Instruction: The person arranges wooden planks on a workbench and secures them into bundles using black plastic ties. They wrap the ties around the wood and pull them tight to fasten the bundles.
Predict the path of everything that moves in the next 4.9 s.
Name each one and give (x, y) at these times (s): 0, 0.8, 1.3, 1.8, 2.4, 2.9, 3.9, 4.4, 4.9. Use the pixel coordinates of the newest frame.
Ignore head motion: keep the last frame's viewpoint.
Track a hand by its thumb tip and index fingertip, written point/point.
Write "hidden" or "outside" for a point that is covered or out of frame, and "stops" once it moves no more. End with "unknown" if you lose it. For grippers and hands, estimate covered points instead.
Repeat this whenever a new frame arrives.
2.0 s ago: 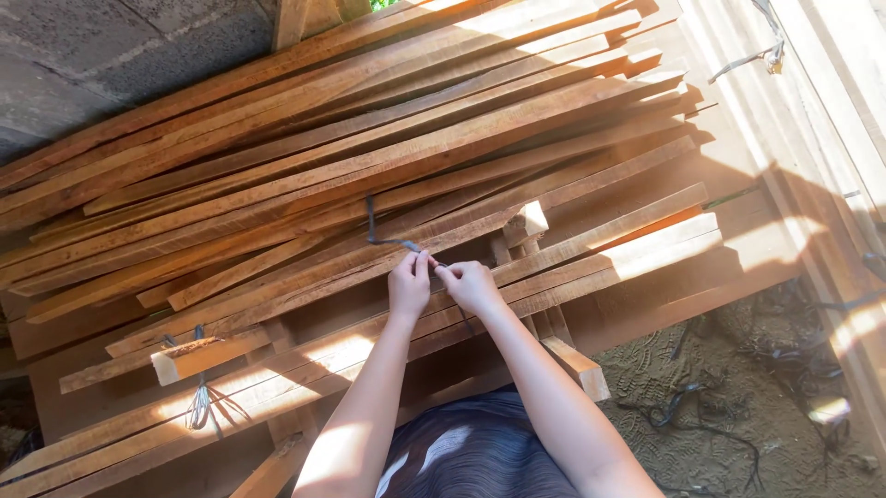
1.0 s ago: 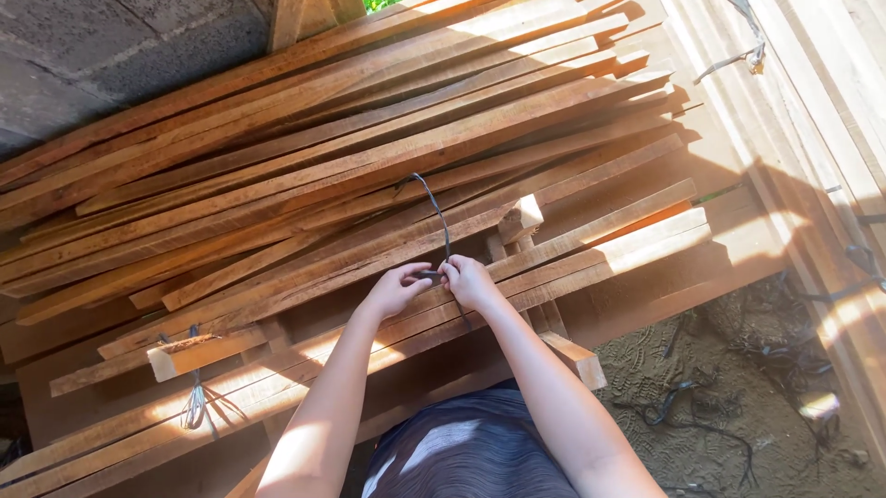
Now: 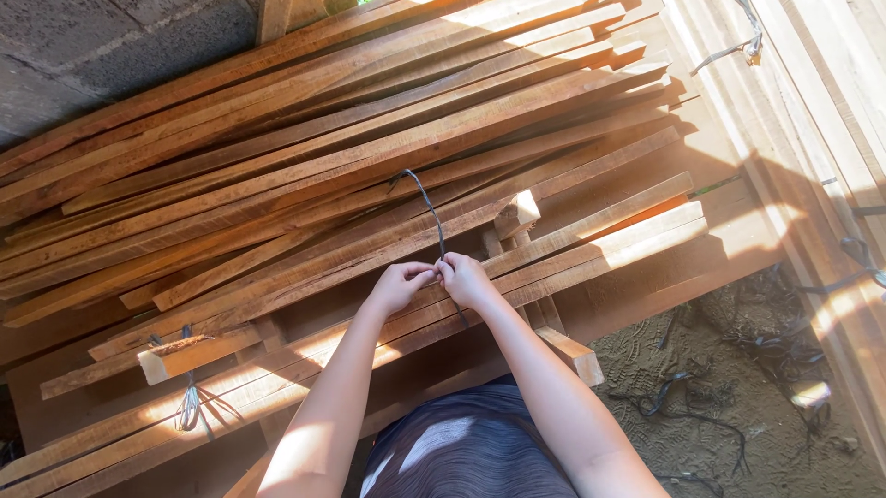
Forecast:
left hand: (432, 276)/(438, 270) (438, 277)/(439, 276) (438, 271)/(440, 273) (439, 270)/(441, 270) (438, 269)/(440, 269) (430, 271)/(430, 268) (447, 263)/(448, 267) (443, 263)/(451, 271) (452, 266)/(453, 267)
right hand: (440, 267)/(437, 278) (448, 273)/(440, 270) (448, 275)/(442, 281) (448, 280)/(440, 278) (446, 278)/(446, 277) (462, 293)/(465, 296) (457, 288)/(451, 286) (456, 281)/(453, 291) (458, 280)/(456, 291)

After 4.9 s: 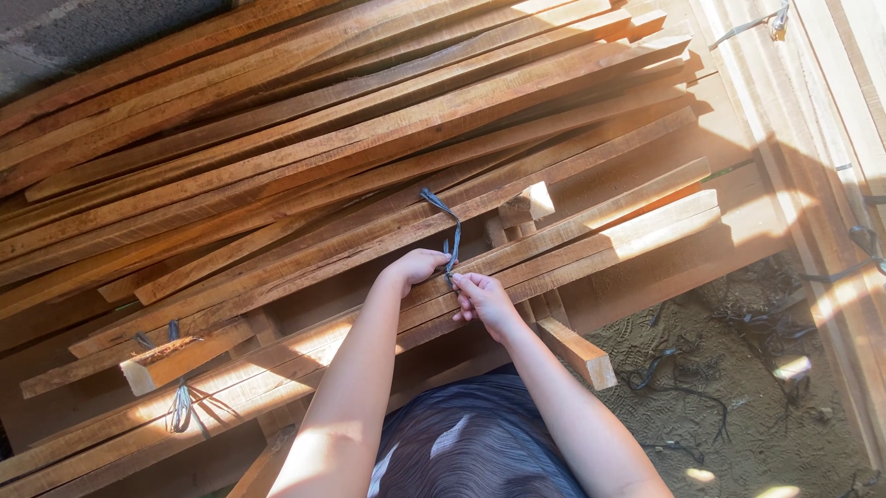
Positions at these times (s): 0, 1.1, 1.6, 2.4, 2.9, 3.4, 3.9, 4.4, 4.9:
left hand: (449, 257)/(450, 257) (451, 249)/(452, 258) (443, 236)/(445, 247) (431, 244)/(440, 251) (434, 240)/(436, 244) (440, 236)/(446, 245) (413, 276)/(412, 288) (410, 278)/(411, 291) (410, 270)/(407, 280)
right hand: (457, 275)/(456, 287) (459, 274)/(457, 287) (448, 284)/(445, 294) (450, 295)/(458, 311) (453, 297)/(459, 310) (474, 288)/(471, 278) (410, 264)/(452, 272) (412, 266)/(449, 269) (424, 262)/(452, 261)

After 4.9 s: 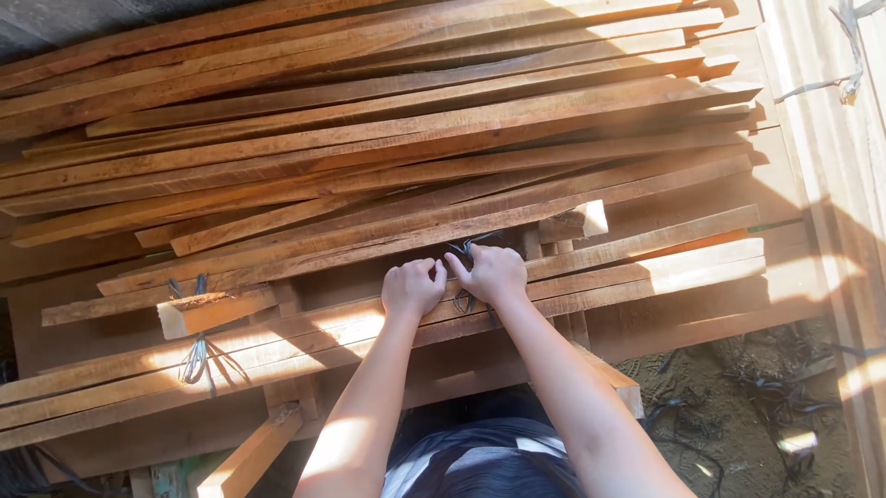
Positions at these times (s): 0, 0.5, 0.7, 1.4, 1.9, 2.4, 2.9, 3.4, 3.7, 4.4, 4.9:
bundle of wooden planks: (388, 326) (380, 337) (367, 333) (374, 343) (368, 379) (383, 380) (374, 388) (376, 384) (367, 390) (318, 397) (299, 390)
left hand: (437, 267)/(432, 277) (417, 313)/(415, 297) (365, 302)/(368, 295) (359, 356)/(341, 317) (358, 404)/(332, 360) (356, 407)/(334, 366) (351, 431)/(364, 443) (334, 391)/(361, 372) (331, 404)/(355, 388) (130, 448)/(180, 417) (150, 410)/(179, 409)
right hand: (454, 261)/(480, 265) (417, 292)/(411, 288) (378, 317)/(385, 287) (384, 319)/(397, 314) (368, 417)/(383, 359) (416, 408)/(410, 354) (370, 384)/(408, 370) (355, 378)/(382, 369) (341, 384)/(355, 353) (118, 439)/(173, 409) (132, 436)/(179, 410)

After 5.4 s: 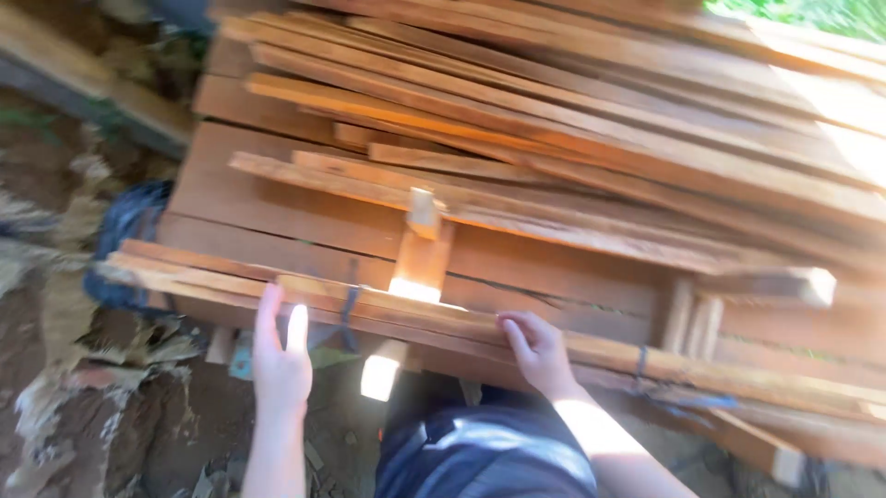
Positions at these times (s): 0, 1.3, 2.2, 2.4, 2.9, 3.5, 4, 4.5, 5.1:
bundle of wooden planks: (485, 346) (573, 358) (538, 355) (531, 352) (516, 329) (544, 343) (546, 339) (563, 337) (554, 340)
left hand: (300, 315)/(279, 288) (661, 342)/(597, 337) (531, 341)/(508, 351) (540, 332)/(512, 347) (512, 326)/(502, 327) (531, 354)/(510, 364) (653, 345)/(627, 328) (647, 358)/(632, 324) (648, 352)/(634, 328)
right hand: (509, 327)/(502, 318) (755, 361)/(667, 360) (568, 341)/(571, 342) (561, 326)/(566, 329) (562, 318)/(585, 312) (603, 331)/(602, 325) (745, 383)/(649, 387) (723, 359)/(654, 369) (724, 356)/(668, 368)

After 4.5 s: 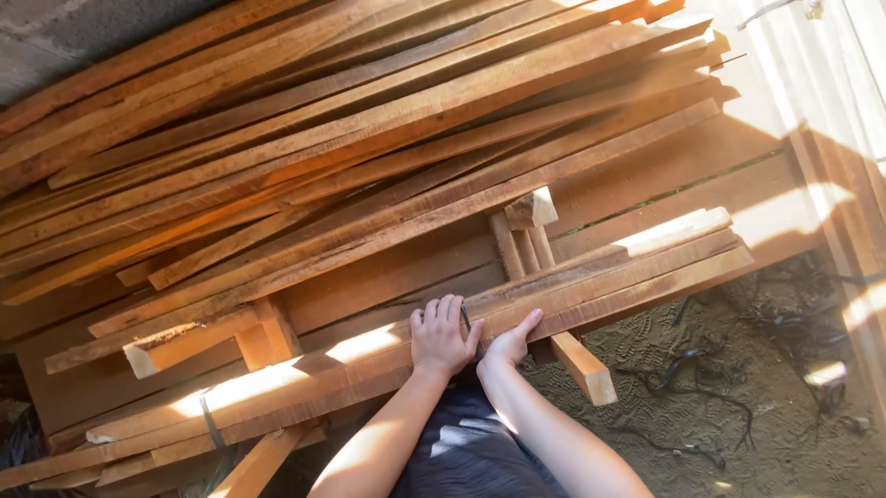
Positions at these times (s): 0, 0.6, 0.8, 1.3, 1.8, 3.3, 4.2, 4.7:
bundle of wooden planks: (395, 353) (380, 365) (364, 376) (342, 388) (345, 395) (341, 411) (361, 407) (362, 405)
left hand: (483, 323)/(460, 296) (474, 322)/(461, 301) (412, 342)/(404, 325) (343, 368)/(328, 359) (314, 391)/(317, 386) (397, 450)/(409, 449) (522, 319)/(506, 317) (518, 312)/(503, 320)
right hand: (540, 290)/(514, 317) (515, 302)/(509, 319) (437, 388)/(436, 389) (366, 371)/(377, 345) (370, 375)/(398, 336) (394, 426)/(387, 377) (504, 338)/(507, 341) (515, 324)/(502, 325)

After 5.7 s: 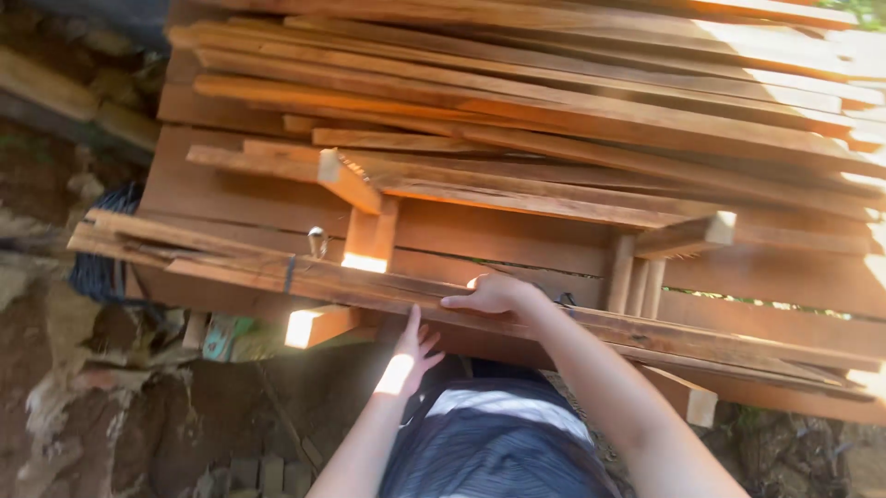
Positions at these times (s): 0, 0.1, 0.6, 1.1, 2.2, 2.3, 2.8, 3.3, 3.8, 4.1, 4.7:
bundle of wooden planks: (457, 307) (443, 308) (437, 313) (437, 293) (465, 288) (465, 292) (472, 298) (461, 294) (449, 294) (448, 291) (439, 290)
left hand: (416, 298)/(420, 318) (396, 271)/(428, 294) (413, 284)/(414, 307) (410, 288)/(419, 294) (557, 277)/(544, 254) (569, 286)/(550, 268) (567, 297)/(546, 285) (465, 334)/(462, 258) (424, 329)/(428, 265) (424, 325)/(430, 262) (433, 328)/(436, 261)
right hand: (444, 307)/(474, 305) (437, 308)/(467, 307) (455, 321)/(472, 306) (473, 333)/(480, 272) (583, 333)/(565, 346) (603, 328)/(588, 341) (636, 299)/(599, 317) (516, 318)/(534, 286) (506, 299)/(525, 272) (452, 314)/(476, 273) (448, 275)/(485, 280)

